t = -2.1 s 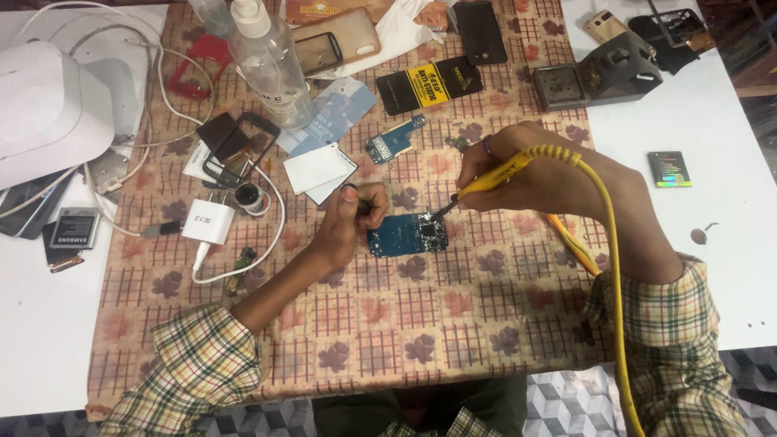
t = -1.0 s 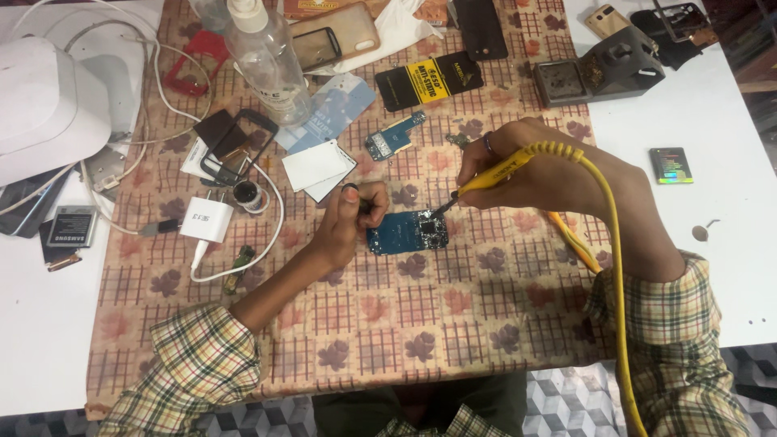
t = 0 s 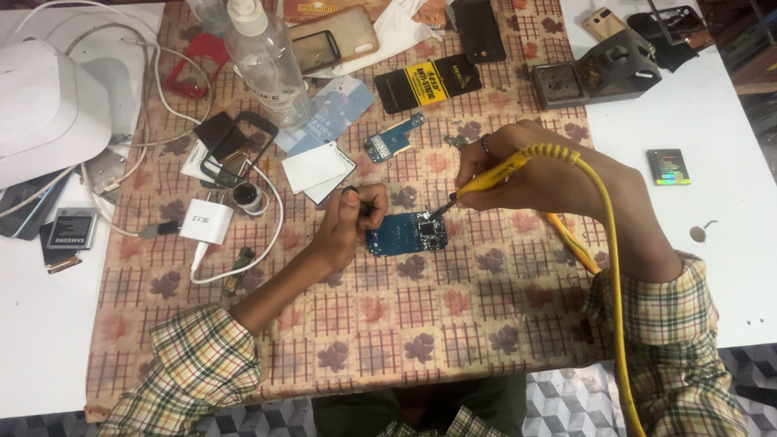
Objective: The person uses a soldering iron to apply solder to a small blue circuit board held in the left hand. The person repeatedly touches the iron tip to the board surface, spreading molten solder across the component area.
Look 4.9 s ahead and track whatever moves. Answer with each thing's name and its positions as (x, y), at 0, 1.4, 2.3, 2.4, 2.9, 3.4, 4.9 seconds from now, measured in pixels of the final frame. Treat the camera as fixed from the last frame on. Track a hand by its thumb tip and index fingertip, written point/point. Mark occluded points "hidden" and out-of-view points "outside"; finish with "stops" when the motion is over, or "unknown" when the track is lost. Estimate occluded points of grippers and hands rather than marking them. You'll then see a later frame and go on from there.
yellow soldering iron: (495, 177) (505, 206) (496, 223) (496, 224) (501, 225) (508, 235) (543, 245)
blue rectangular circuit board: (407, 233) (403, 248) (404, 239) (406, 241) (409, 233) (400, 239) (404, 226)
small green and black screwdriver: (359, 204) (356, 213) (369, 185) (381, 192) (340, 173) (354, 191) (363, 264)
left hand: (345, 196)/(364, 224) (332, 195)/(362, 230) (374, 208)/(384, 186) (378, 209)/(382, 191) (360, 196)/(355, 188) (372, 214)/(362, 179) (368, 264)/(382, 246)
right hand: (459, 208)/(467, 187) (466, 222)/(471, 211) (457, 232)/(467, 227) (461, 231)/(469, 228) (464, 228)/(470, 226) (472, 238)/(475, 228) (524, 240)/(523, 233)

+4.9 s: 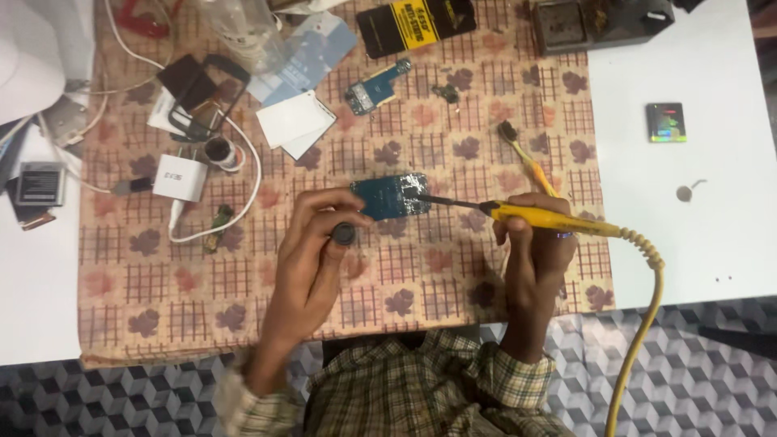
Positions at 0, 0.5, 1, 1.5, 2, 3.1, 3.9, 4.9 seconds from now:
yellow soldering iron: (534, 217) (528, 228) (512, 226) (513, 228) (506, 228) (503, 224) (502, 220) (507, 215)
left hand: (350, 231)/(365, 213) (346, 222)/(350, 213) (346, 220)/(349, 209) (349, 220)/(354, 208) (350, 221)/(355, 210) (355, 218)/(363, 208) stops
right hand: (516, 211)/(516, 202) (505, 217)/(506, 213) (490, 220)/(493, 211) (488, 220)/(493, 211) (481, 220)/(487, 210) (484, 216)/(487, 207) (484, 211)/(489, 203) (489, 209)/(494, 201)

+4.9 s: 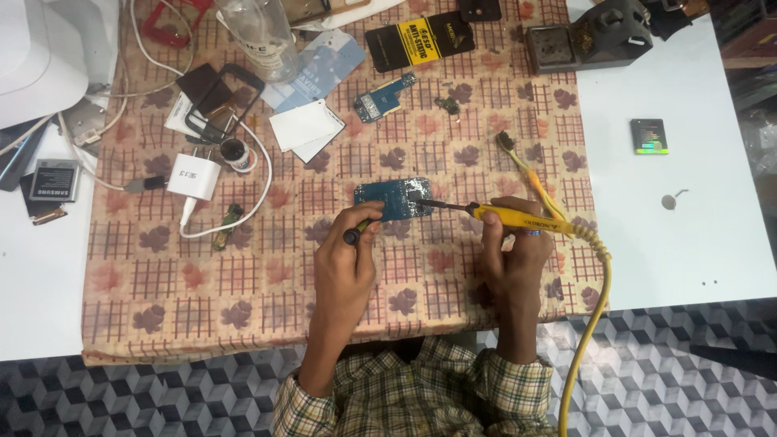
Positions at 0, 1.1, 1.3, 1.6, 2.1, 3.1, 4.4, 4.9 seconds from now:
yellow soldering iron: (510, 217) (525, 204) (526, 205) (526, 205) (523, 204) (509, 143) (512, 165) (512, 167)
right hand: (493, 212)/(497, 205) (507, 200)/(495, 221) (507, 201)/(498, 203) (509, 200)/(497, 209) (507, 200)/(499, 206) (473, 148)/(478, 159) (464, 165)/(492, 175) (464, 163)/(500, 176)

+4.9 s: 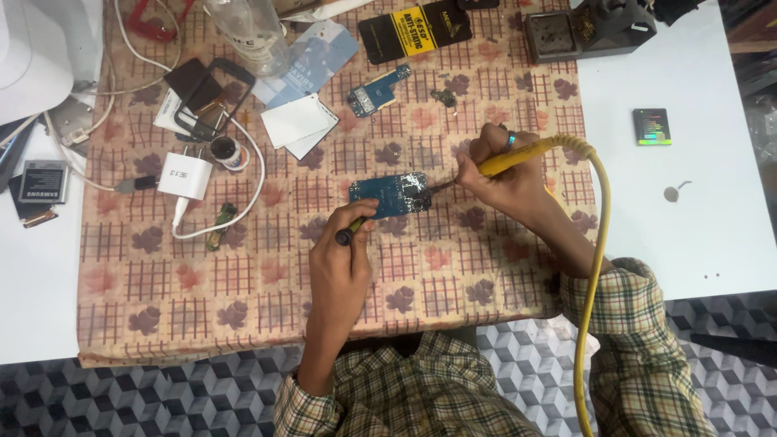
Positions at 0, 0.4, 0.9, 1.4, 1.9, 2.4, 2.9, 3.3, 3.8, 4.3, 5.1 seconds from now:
left hand: (362, 222)/(370, 211) (363, 223)/(371, 212) (363, 224)/(371, 211) (364, 224)/(372, 211) (365, 225)/(372, 212) (371, 228)/(375, 220) (403, 339)/(412, 350) (426, 322)/(427, 330) (453, 341)/(447, 341) (446, 428)/(440, 415) (409, 388)/(396, 369)

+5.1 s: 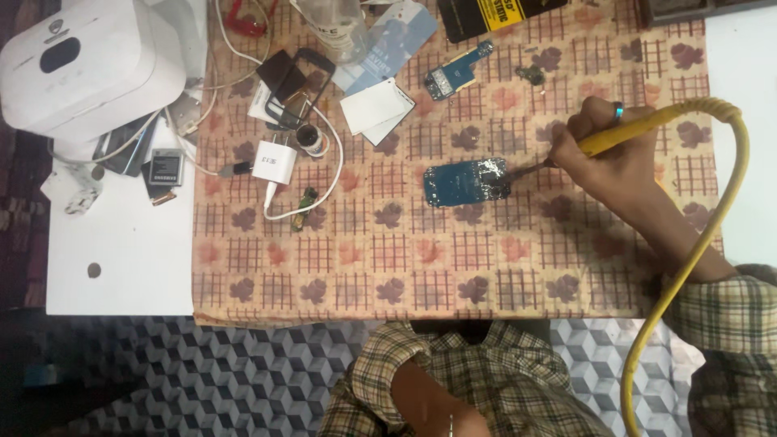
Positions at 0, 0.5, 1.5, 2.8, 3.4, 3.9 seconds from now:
yellow soldering iron: (612, 137) (601, 150) (605, 157) (610, 162) stops
small green and black screwdriver: hidden hidden (401, 127) (408, 141) (445, 116) (442, 119)
left hand: (475, 378)/(462, 357) (493, 340)/(476, 316) (380, 99)/(403, 141) (387, 116)/(413, 158) (460, 132)/(448, 103) (447, 132)/(438, 90)
right hand: (554, 135)/(592, 155) (549, 145)/(588, 163) (548, 146)/(590, 162) (555, 149)/(588, 164) (571, 144)/(592, 155) (564, 146)/(586, 158)

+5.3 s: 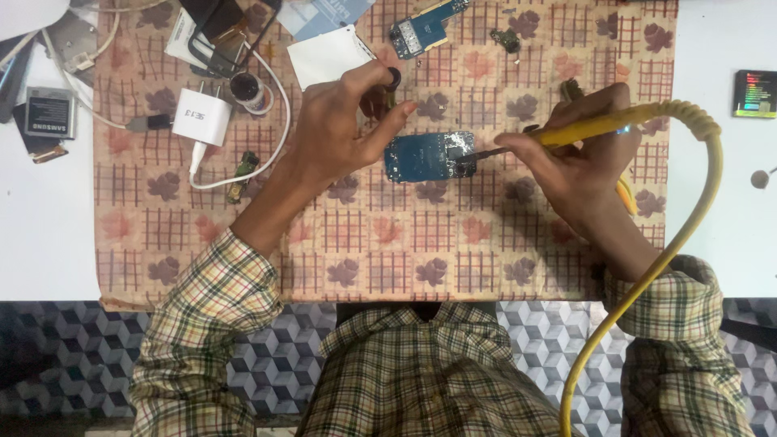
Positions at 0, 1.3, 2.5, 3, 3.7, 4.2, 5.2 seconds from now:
yellow soldering iron: (568, 135) (569, 142) (567, 156) (563, 156) (562, 160) (562, 159) (572, 150)
right hand: (510, 137)/(564, 114) (554, 131)/(557, 127) (554, 138)/(560, 137) (551, 140)/(558, 137) (555, 147)/(557, 139) (554, 146)/(565, 137) (564, 135)/(564, 128)

